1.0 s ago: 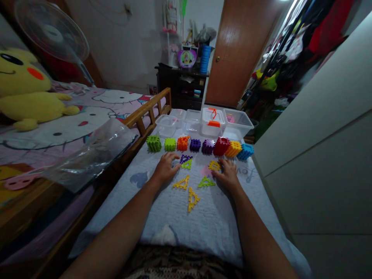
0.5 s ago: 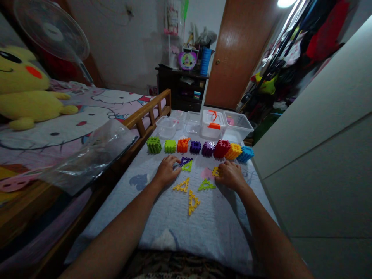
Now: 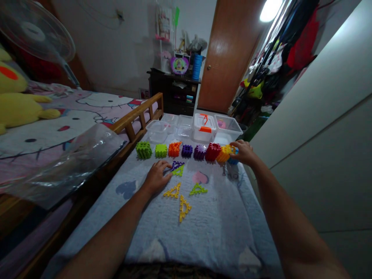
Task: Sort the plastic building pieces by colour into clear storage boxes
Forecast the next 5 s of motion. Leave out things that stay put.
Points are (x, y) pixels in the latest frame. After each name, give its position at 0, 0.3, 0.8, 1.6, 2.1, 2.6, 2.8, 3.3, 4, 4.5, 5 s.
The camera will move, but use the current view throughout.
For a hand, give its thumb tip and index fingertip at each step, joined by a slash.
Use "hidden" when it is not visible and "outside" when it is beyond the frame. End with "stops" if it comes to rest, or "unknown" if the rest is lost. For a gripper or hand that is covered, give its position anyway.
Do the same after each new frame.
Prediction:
purple triangle building piece: (177, 165) (177, 165) (177, 165) (181, 173) (181, 174) (184, 177) (184, 179) (191, 171) (191, 166) (190, 158) (187, 148)
left hand: (171, 173)/(172, 169) (171, 173)/(172, 169) (171, 174)/(172, 169) (172, 177)/(175, 175) (177, 178)/(178, 175) (178, 179)/(180, 176) (177, 179)/(179, 176) (176, 180)/(176, 177) (173, 173)/(172, 177) stops
right hand: (230, 154)/(229, 146) (229, 154)/(226, 146) (229, 153)/(227, 143) (191, 181)/(185, 171) (190, 180)/(185, 177) (191, 178)/(189, 174) (192, 177)/(189, 177) (198, 176)/(197, 175) (198, 171)/(198, 171) (192, 157)/(192, 156) (192, 153)/(192, 153)

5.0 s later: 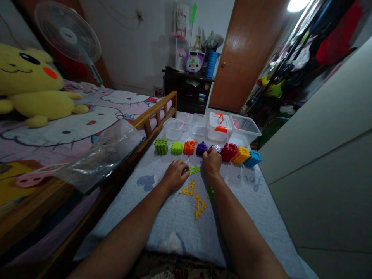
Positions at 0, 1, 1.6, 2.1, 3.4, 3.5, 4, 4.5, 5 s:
lime green triangle building piece: (211, 191) (213, 187) (213, 179) (211, 178) (200, 173) (200, 173) (200, 174) (200, 174) (198, 168)
left hand: (189, 173)/(189, 172) (189, 174)/(188, 173) (189, 175)/(187, 174) (189, 176)/(188, 176) (192, 177)/(191, 176) (193, 177)/(192, 177) (192, 178)/(193, 178) (192, 178)/(192, 178) (189, 173)/(189, 173)
right hand: (207, 152)/(207, 152) (217, 190)/(215, 188) (215, 182)/(216, 178) (215, 176)/(210, 170) (205, 176)/(203, 174) (205, 175)/(203, 174) (205, 176)/(204, 175) (205, 177)/(204, 176) (211, 175)/(207, 173)

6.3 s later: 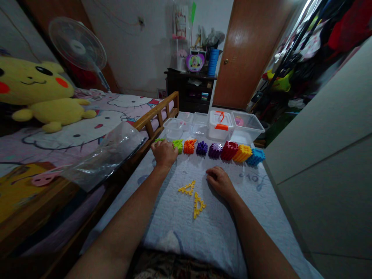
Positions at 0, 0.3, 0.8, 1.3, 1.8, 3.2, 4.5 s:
yellow triangle building piece: (188, 189) (188, 189) (189, 188) (189, 177) (189, 177) (190, 173) (197, 177)
yellow triangle building piece: (198, 205) (198, 205) (198, 205) (199, 204) (199, 194) (200, 182) (199, 178)
left hand: (174, 147)/(172, 148) (177, 154)/(175, 153) (187, 194)/(186, 186) (201, 215)/(198, 198) (194, 197)/(201, 195) (187, 177)/(188, 172) (192, 180)/(191, 181)
right hand: (209, 177)/(206, 175) (209, 177)/(206, 175) (208, 177)/(206, 175) (208, 177)/(206, 175) (209, 177)/(206, 175) (208, 183)/(207, 183) (205, 181)/(204, 181)

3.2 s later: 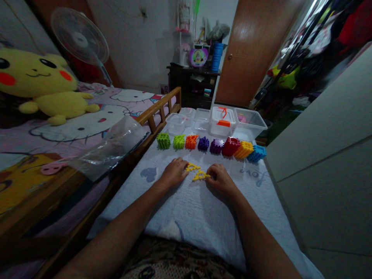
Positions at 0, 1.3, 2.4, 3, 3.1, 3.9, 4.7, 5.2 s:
yellow triangle building piece: (192, 167) (198, 171) (249, 143) hidden hidden hidden hidden hidden
yellow triangle building piece: (201, 176) (200, 172) (250, 144) hidden hidden hidden hidden hidden
left hand: (188, 171)/(189, 167) (194, 174)/(192, 175) (190, 173)/(192, 173) (190, 174)/(192, 174) (190, 174)/(192, 174) (189, 173)/(191, 174) (189, 173)/(191, 174) (189, 169)/(191, 169)
right hand: (209, 177)/(208, 177) (206, 175)/(205, 175) (253, 148)/(254, 149) (253, 148)/(254, 148) (253, 149)/(252, 148) (213, 170)/(212, 172) (213, 170)/(212, 171) (214, 169)/(213, 163)

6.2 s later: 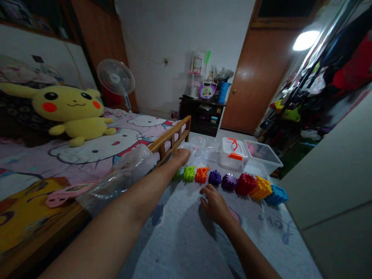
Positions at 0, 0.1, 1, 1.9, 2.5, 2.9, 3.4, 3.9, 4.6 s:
small clear storage box: (188, 152) (188, 151) (219, 212) stops
left hand: (187, 157)/(188, 157) (186, 155)/(187, 157) (209, 217)/(209, 220) (174, 178)/(169, 161) (175, 178)/(178, 169) (176, 176)/(177, 170) (175, 173)/(177, 169) (175, 175)/(179, 167) (175, 175)/(179, 166)
right hand: (203, 199)/(199, 195) (203, 200)/(199, 197) (237, 209)/(233, 201) stops

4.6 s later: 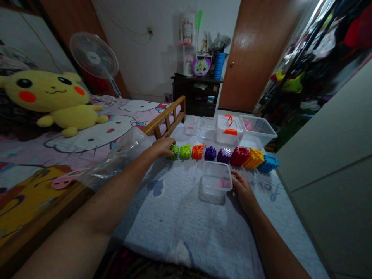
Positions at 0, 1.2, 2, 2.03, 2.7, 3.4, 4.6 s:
left hand: (172, 154)/(175, 146) (168, 150)/(170, 142) (168, 156)/(177, 141) (168, 157)/(176, 141) (167, 155)/(174, 145) (169, 157)/(176, 145) (181, 159)/(189, 139)

